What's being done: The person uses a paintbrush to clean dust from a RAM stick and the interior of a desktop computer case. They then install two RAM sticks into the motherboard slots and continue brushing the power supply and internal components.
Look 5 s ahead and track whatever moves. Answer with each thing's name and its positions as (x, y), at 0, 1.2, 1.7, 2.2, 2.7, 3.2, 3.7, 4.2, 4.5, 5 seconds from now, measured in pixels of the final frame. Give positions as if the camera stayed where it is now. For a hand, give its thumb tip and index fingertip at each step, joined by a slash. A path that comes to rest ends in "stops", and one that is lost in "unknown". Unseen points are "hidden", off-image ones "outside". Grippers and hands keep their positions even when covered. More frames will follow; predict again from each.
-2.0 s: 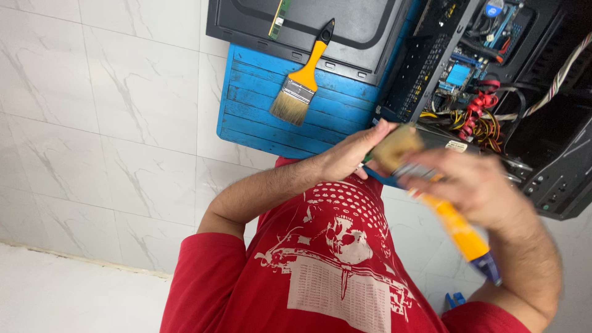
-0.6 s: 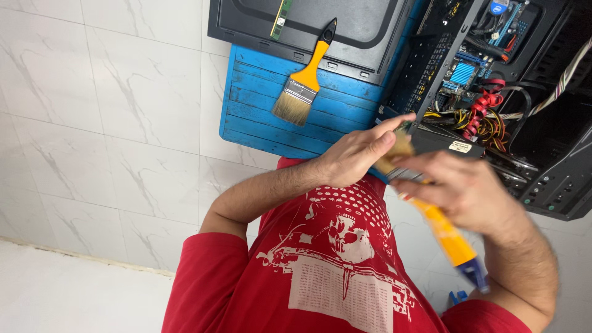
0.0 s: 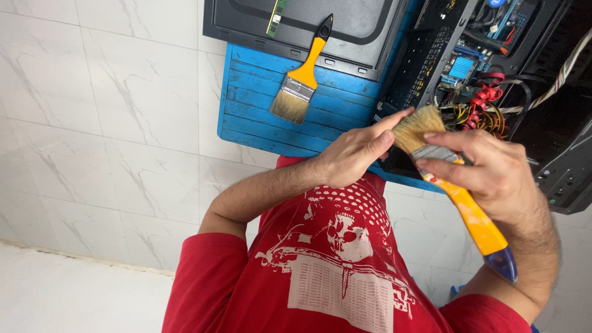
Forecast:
yellow paintbrush with blue handle tip: (455, 190) (394, 222) (419, 200) (378, 227) (418, 204) (438, 197) (384, 223) (394, 218) (379, 224) (416, 202)
green RAM stick: hidden (398, 131) (392, 122) (384, 130) (392, 131) (389, 133) (386, 135) (384, 134) (383, 134) (389, 124)
left hand: (391, 136)/(406, 109) (389, 123)/(414, 105) (377, 112)/(405, 107) (379, 108)/(404, 106) (381, 118)/(408, 115) (385, 122)/(400, 116) (386, 117)/(413, 107) (382, 116)/(407, 106) stops
right hand: (421, 181)/(413, 167) (386, 209)/(372, 199) (398, 190)/(384, 176) (379, 215)/(362, 205) (401, 203)/(381, 182) (410, 182)/(395, 170) (382, 207)/(368, 199) (384, 204)/(369, 195) (379, 211)/(365, 200) (404, 187)/(386, 179)

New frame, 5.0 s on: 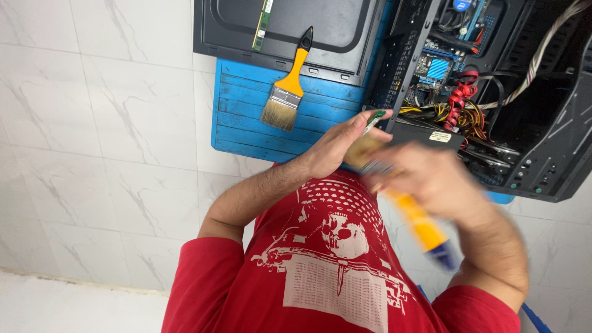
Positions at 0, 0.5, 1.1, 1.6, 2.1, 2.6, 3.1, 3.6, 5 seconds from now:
yellow paintbrush with blue handle tip: (401, 198) (435, 185) (374, 216) (414, 192) (413, 201) (442, 187) (395, 198) (366, 216) (397, 193)
green RAM stick: (369, 127) (373, 131) (377, 135) (385, 115) (389, 120) (381, 119) (373, 118) stops
left hand: (358, 117)/(387, 111) (372, 121)/(384, 114) (368, 110)/(391, 99) (371, 122)/(389, 110) (373, 130)/(391, 118) (375, 129)/(383, 115) (366, 106)/(394, 103) (360, 106)/(381, 104) (364, 112)/(391, 109)
right hand: (389, 185)/(370, 179) (402, 180)/(390, 166) (372, 203)/(357, 197) (394, 185)/(381, 172) (403, 188)/(390, 176) (410, 178)/(401, 164) (381, 190)/(367, 183) (367, 199)/(354, 194) (391, 184)/(378, 178)

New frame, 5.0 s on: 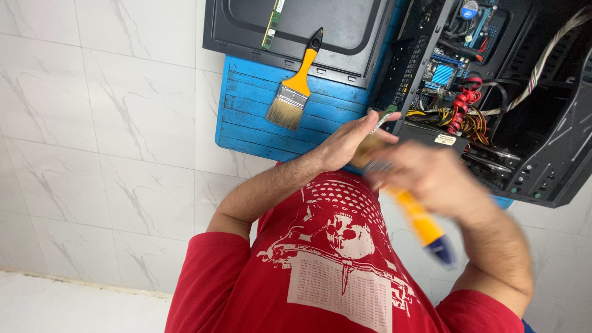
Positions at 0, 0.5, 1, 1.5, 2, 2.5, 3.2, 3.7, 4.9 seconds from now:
yellow paintbrush with blue handle tip: (401, 196) (413, 186) (385, 209) (406, 209) (407, 203) (407, 215) (410, 216) (411, 217) (439, 227)
green RAM stick: (379, 124) (387, 111) (367, 116) (365, 116) (361, 106) (370, 110) (373, 116) (362, 118) (381, 144)
left hand: (371, 115)/(397, 113) (370, 114)/(394, 112) (362, 96)/(395, 112) (359, 95)/(395, 111) (352, 84)/(394, 89) (361, 85)/(404, 93) (363, 99)/(408, 107) (350, 95)/(397, 106) (376, 126)/(415, 153)
right hand: (395, 186)/(383, 180) (392, 182)/(382, 170) (377, 193)/(362, 190) (385, 216)/(369, 192) (371, 171)/(385, 157) (369, 181)/(376, 170) (373, 181)/(381, 170) (366, 193)/(368, 192) (410, 210)/(412, 190)

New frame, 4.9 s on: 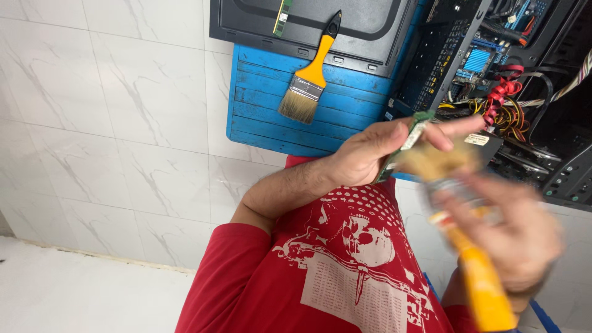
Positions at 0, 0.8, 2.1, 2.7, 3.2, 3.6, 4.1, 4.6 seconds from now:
yellow paintbrush with blue handle tip: (464, 242) (474, 232) (554, 187) (461, 203) (444, 212) (496, 208) (516, 197) (534, 198)
green RAM stick: (404, 146) (404, 145) (405, 126) (402, 103) (385, 115) (391, 131) (397, 149) (410, 151)
left hand: (400, 127)/(443, 159) (406, 122)/(448, 149) (402, 108)/(435, 114) (380, 83)/(431, 92) (376, 80)/(408, 109) (403, 118)/(418, 110) (406, 130)/(411, 141) (417, 139)/(421, 136)
right hand: (432, 219)/(437, 199) (437, 215)/(438, 196) (462, 151)/(490, 141) (411, 159)/(419, 150) (398, 194)/(398, 178) (455, 192)/(489, 171) (456, 165)/(454, 177) (475, 194)/(502, 172)

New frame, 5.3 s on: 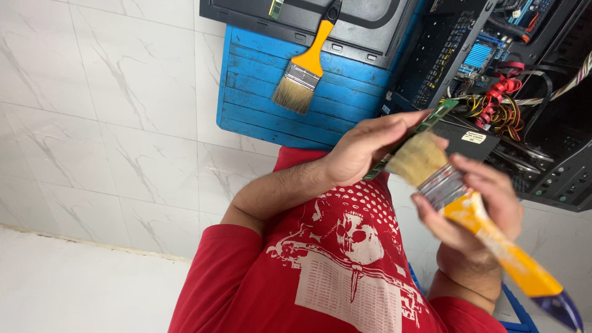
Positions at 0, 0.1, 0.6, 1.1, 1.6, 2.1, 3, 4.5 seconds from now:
yellow paintbrush with blue handle tip: (476, 222) (453, 235) (496, 226) (498, 220) (418, 252) (550, 204) (434, 262) (436, 241)
green RAM stick: (411, 139) (413, 137) (413, 147) (409, 149) (418, 147) (405, 166) (411, 157) (411, 147)
left hand: (398, 123)/(428, 116) (391, 117)/(434, 113) (401, 128)/(441, 123) (401, 133)/(436, 122) (397, 134)/(441, 123) (401, 148)/(435, 137) (385, 130)/(440, 137) (389, 128)/(436, 126)
right hand: (407, 201)/(464, 178) (400, 211)/(437, 191) (419, 211)/(444, 192) (413, 215)/(437, 189) (405, 219)/(416, 192) (479, 182)/(557, 155) (424, 244)/(419, 227) (419, 205)/(451, 170)

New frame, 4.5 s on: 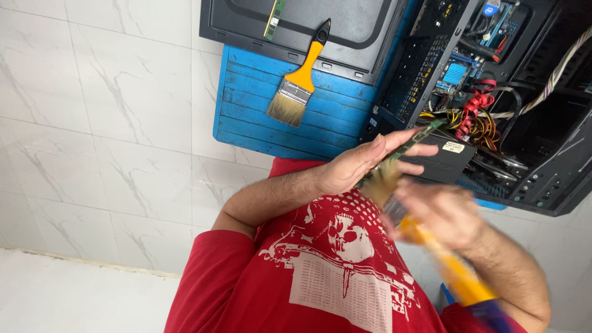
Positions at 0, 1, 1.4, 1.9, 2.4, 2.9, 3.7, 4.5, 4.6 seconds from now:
yellow paintbrush with blue handle tip: (427, 242) (420, 246) (430, 211) (399, 152) (383, 142) (394, 137) (477, 184) (406, 221) (461, 202)
green RAM stick: (401, 151) (407, 147) (380, 121) outside outside (284, 13) stops
green RAM stick: (275, 18) (275, 18) (275, 18) (275, 18) (275, 18) outside (370, 107) (378, 116) (378, 114)
left hand: (380, 134)/(424, 133) (384, 137)/(427, 130) (380, 127)/(405, 110) (303, 16)/outside (311, 7)/outside (290, 2)/outside (365, 110)/(408, 105) (373, 122)/(405, 103) (373, 127)/(401, 112)
right hand: (410, 208)/(439, 173) (396, 211)/(413, 179) (373, 207)/(387, 171) (351, 163)/(361, 123) (340, 159)/(345, 114) (350, 150)/(360, 105) (400, 160)/(442, 135) (385, 201)/(403, 168) (391, 186)/(415, 151)

